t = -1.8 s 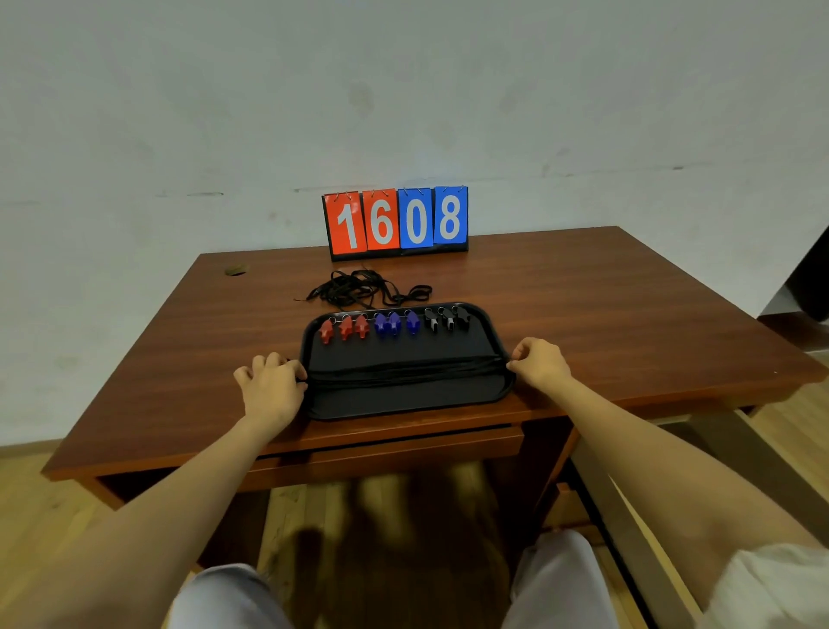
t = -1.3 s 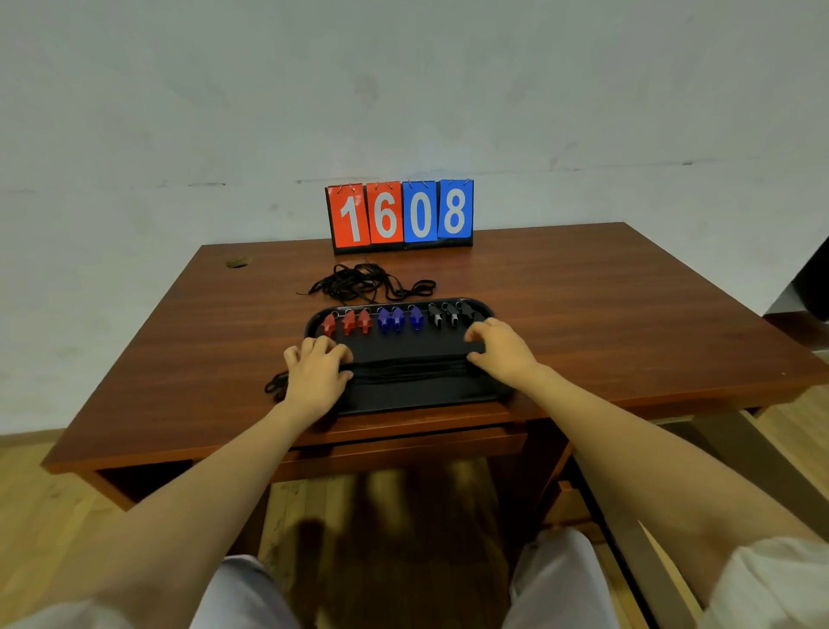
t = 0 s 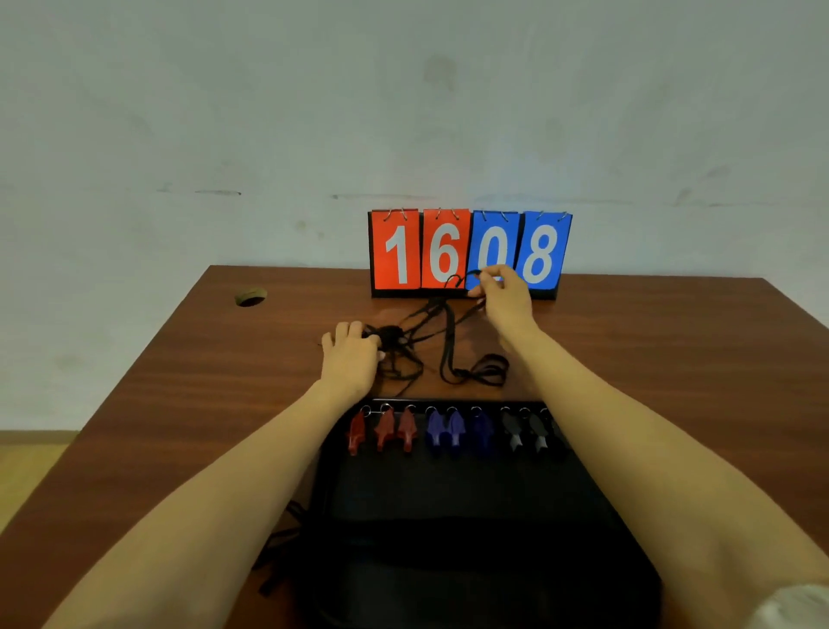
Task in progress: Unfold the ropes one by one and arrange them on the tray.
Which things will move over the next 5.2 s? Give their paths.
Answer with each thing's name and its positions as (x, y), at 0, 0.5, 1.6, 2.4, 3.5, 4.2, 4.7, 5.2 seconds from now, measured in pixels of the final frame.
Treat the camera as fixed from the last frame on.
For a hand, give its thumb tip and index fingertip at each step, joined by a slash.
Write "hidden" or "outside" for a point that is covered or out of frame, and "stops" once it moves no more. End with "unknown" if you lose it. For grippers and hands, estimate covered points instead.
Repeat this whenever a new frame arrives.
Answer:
black lanyard rope: (438, 306) (459, 269) (454, 248) (438, 238) (426, 285) (451, 255) (447, 269) (463, 236)
left hand: (378, 349)/(374, 341) (443, 263)/(436, 266) (467, 235)/(472, 245) (437, 234)/(443, 240) (441, 271)/(425, 253) (375, 285)/(371, 295) (438, 252)/(447, 240) (419, 273)/(404, 282)
right hand: (487, 273)/(478, 274) (498, 215)/(487, 219) (447, 271)/(446, 266) (443, 255)/(428, 259) (446, 260)/(437, 264) (630, 192)/(617, 195) (468, 264)/(470, 226) (515, 203)/(497, 214)

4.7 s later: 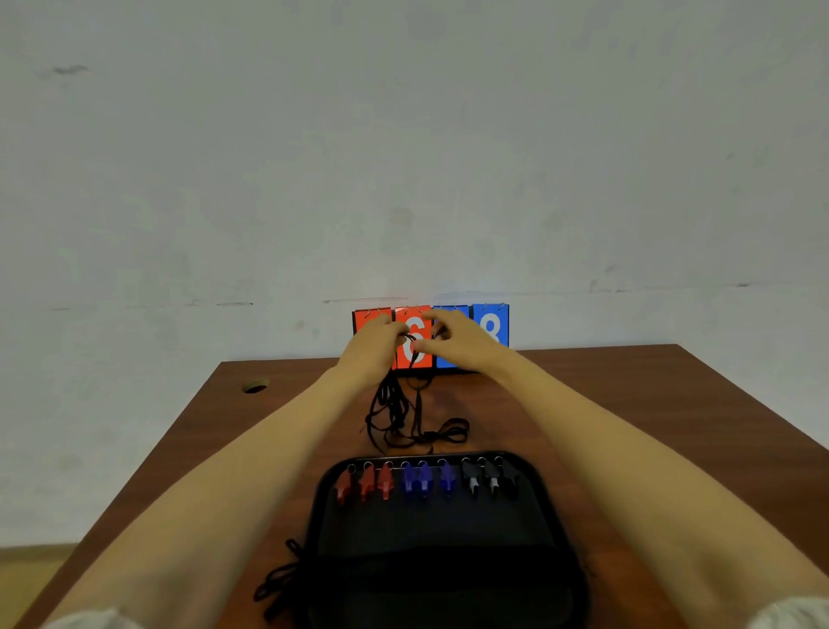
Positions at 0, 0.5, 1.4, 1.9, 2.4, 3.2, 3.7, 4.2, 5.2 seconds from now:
black lanyard rope: (404, 348) (414, 325) (426, 324) (454, 342) (430, 369) (422, 457) (432, 540) (442, 565) (449, 566)
left hand: (397, 337)/(405, 328) (386, 352)/(376, 359) (389, 358)/(385, 360) (364, 379)/(362, 352) (421, 362)/(422, 369) (312, 458)/(314, 462) (305, 530)/(310, 535) (320, 554)/(314, 565) (355, 581)/(354, 551)
right hand: (415, 343)/(417, 318) (445, 302)/(436, 309) (453, 306)/(443, 313) (465, 318)/(457, 327) (435, 345)/(434, 350) (546, 441)/(525, 445) (554, 527)/(564, 540) (587, 550)/(588, 561) (555, 561)/(555, 546)

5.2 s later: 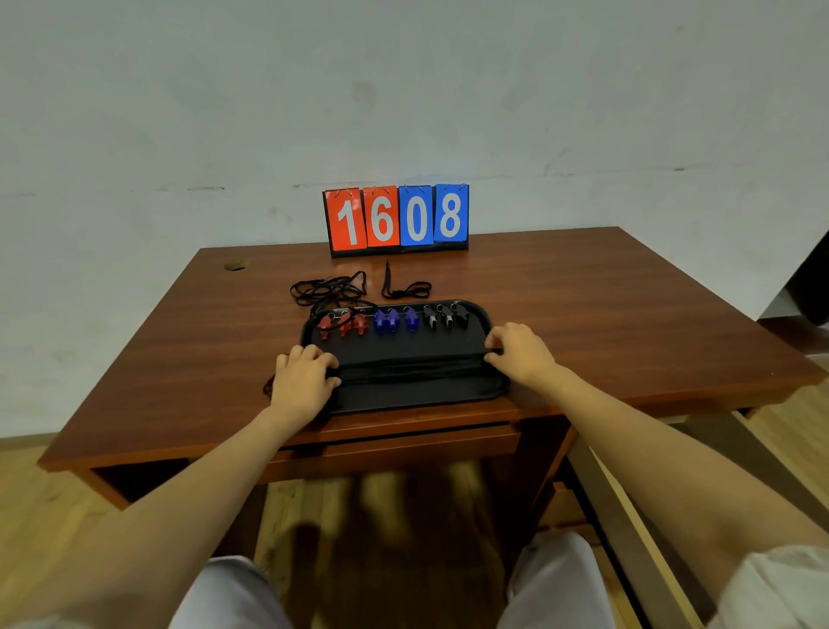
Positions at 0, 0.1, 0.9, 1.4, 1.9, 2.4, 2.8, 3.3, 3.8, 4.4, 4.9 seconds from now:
black lanyard rope: (405, 289) (405, 289) (405, 289) (403, 299) (405, 282) (390, 178) (355, 169) (369, 217) (395, 284) (405, 360) (404, 362)
left hand: (338, 373)/(337, 358) (350, 374)/(348, 357) (372, 280)/(365, 277) (386, 282)/(375, 278) (393, 266)/(394, 269) (342, 180)/(347, 185) (294, 173)/(291, 184) (269, 223)/(271, 235) (277, 288)/(287, 288) (297, 356)/(293, 361) (294, 366)/(291, 369)
right hand: (488, 353)/(489, 345) (470, 360)/(470, 347) (405, 272)/(400, 263) (400, 279)/(385, 269) (425, 262)/(415, 249) (463, 177)/(449, 168) (448, 150)/(464, 156) (474, 192)/(481, 199) (508, 267)/(505, 276) (522, 344)/(529, 355) (523, 350)/(528, 358)

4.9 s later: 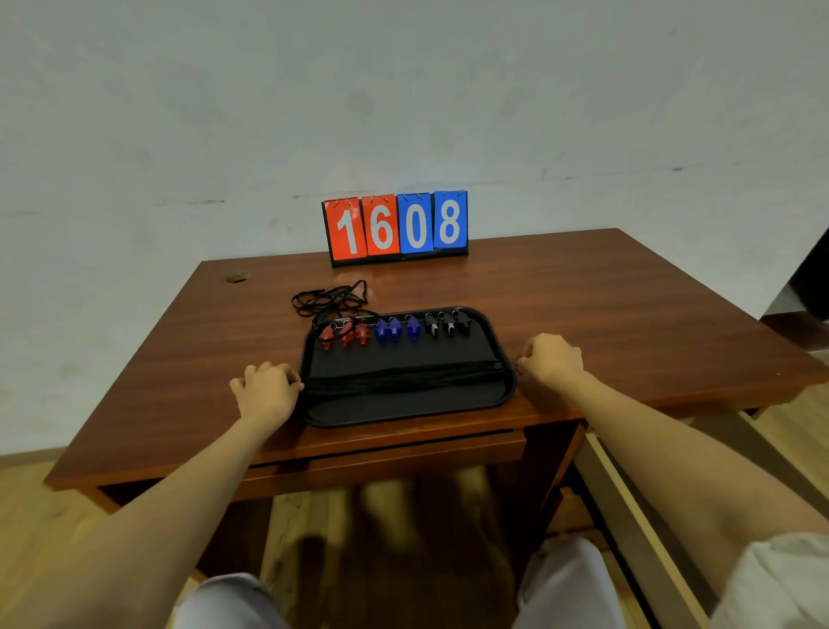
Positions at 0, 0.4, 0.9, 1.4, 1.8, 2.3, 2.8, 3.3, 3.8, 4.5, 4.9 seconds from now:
black lanyard rope: hidden hidden hidden hidden hidden (328, 301) (327, 246) (328, 187) (360, 196) (380, 271) (400, 340)
left hand: (297, 379)/(294, 381) (330, 384)/(335, 366) (344, 386)/(348, 369) (322, 312)/(324, 305) (319, 295)/(312, 291) (315, 298)/(317, 299) (321, 234)/(310, 228) (316, 203)/(318, 214) (307, 162)/(313, 163) (288, 273)/(297, 271) (306, 350)/(301, 359)
right hand: (526, 356)/(532, 364) (495, 364)/(481, 349) (476, 375)/(463, 359) (379, 302)/(372, 291) (347, 276)/(341, 273) (334, 284)/(333, 288) (343, 211)/(342, 216) (399, 120)/(395, 131) (434, 165)/(420, 167) (482, 259)/(491, 267) (507, 317)/(514, 328)

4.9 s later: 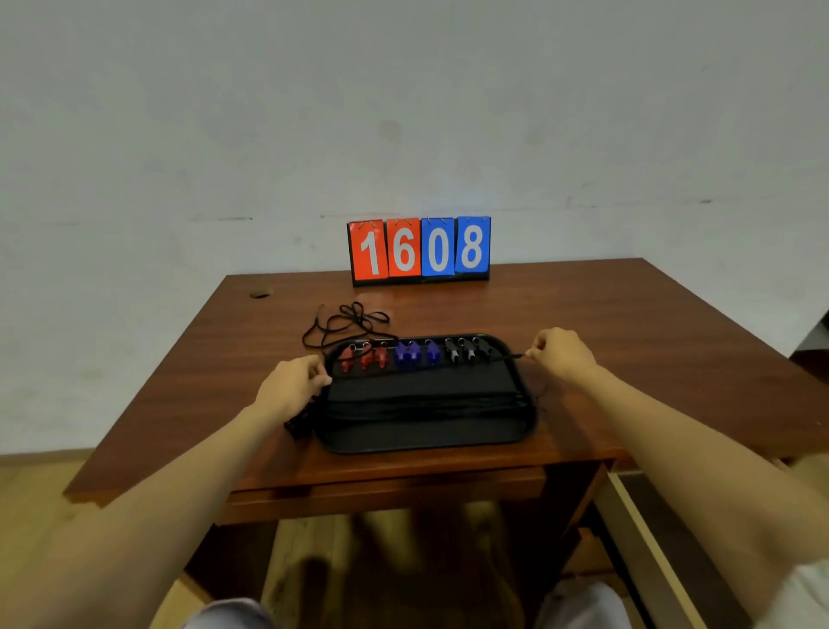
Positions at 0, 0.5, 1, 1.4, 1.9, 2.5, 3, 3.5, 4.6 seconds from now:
black lanyard rope: (421, 368) (427, 400) (427, 402) (428, 401) (430, 402) hidden hidden hidden hidden
black lanyard rope: (355, 319) (355, 319) (355, 319) (355, 319) (355, 319) (355, 319) (341, 318) (351, 313) (388, 212)
left hand: (327, 374)/(321, 382) (320, 402)/(320, 408) (318, 416)/(318, 420) (328, 423)/(329, 419) (348, 430)/(350, 419) (332, 339)/(328, 329) (325, 316)/(307, 319) (326, 289)/(328, 295) (289, 232)/(301, 233)
right hand: (531, 349)/(538, 361) (540, 395)/(548, 403) (538, 409)/(547, 416) (541, 410)/(548, 412) (515, 420)/(515, 410) (400, 326)/(396, 311) (365, 312)/(348, 305) (373, 293)/(369, 280) (489, 185)/(493, 192)

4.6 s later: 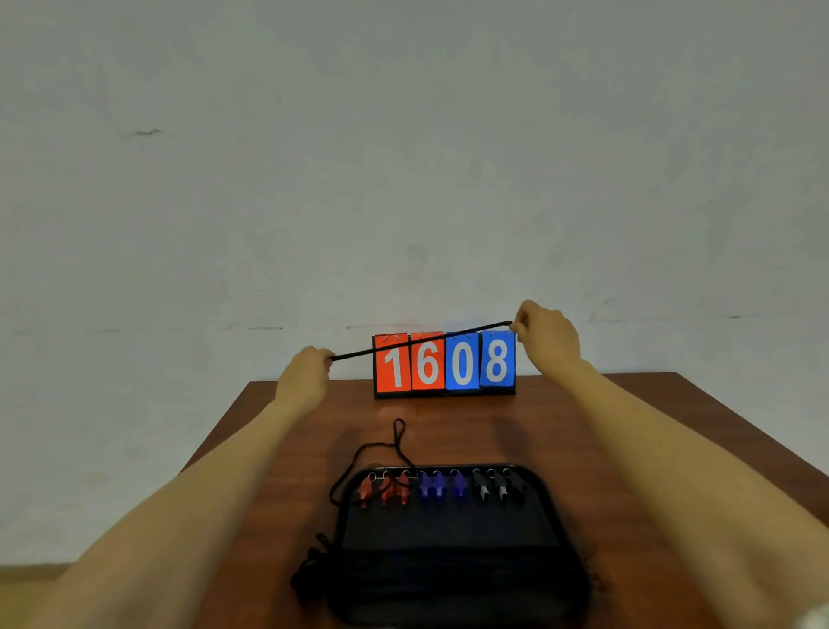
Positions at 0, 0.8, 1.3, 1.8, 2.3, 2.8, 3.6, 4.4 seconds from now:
black lanyard rope: (417, 341) (449, 483) (458, 556) (457, 557) (459, 557) hidden hidden hidden
black lanyard rope: (382, 450) (382, 450) (382, 450) (382, 450) (382, 450) (382, 450) (386, 446) (403, 413)
left hand: (318, 360)/(330, 359) (340, 469)/(344, 474) (333, 539)/(333, 551) (334, 563)/(337, 566) (379, 585)/(377, 559) (388, 516)/(390, 500) (372, 445)/(365, 439) (360, 447)/(362, 455)
right hand: (518, 319)/(523, 325) (581, 455)/(581, 469) (600, 539)/(595, 556) (596, 562)/(595, 569) (558, 574)/(545, 552) (489, 527)/(477, 508) (405, 439)/(389, 433) (433, 401)/(433, 403)

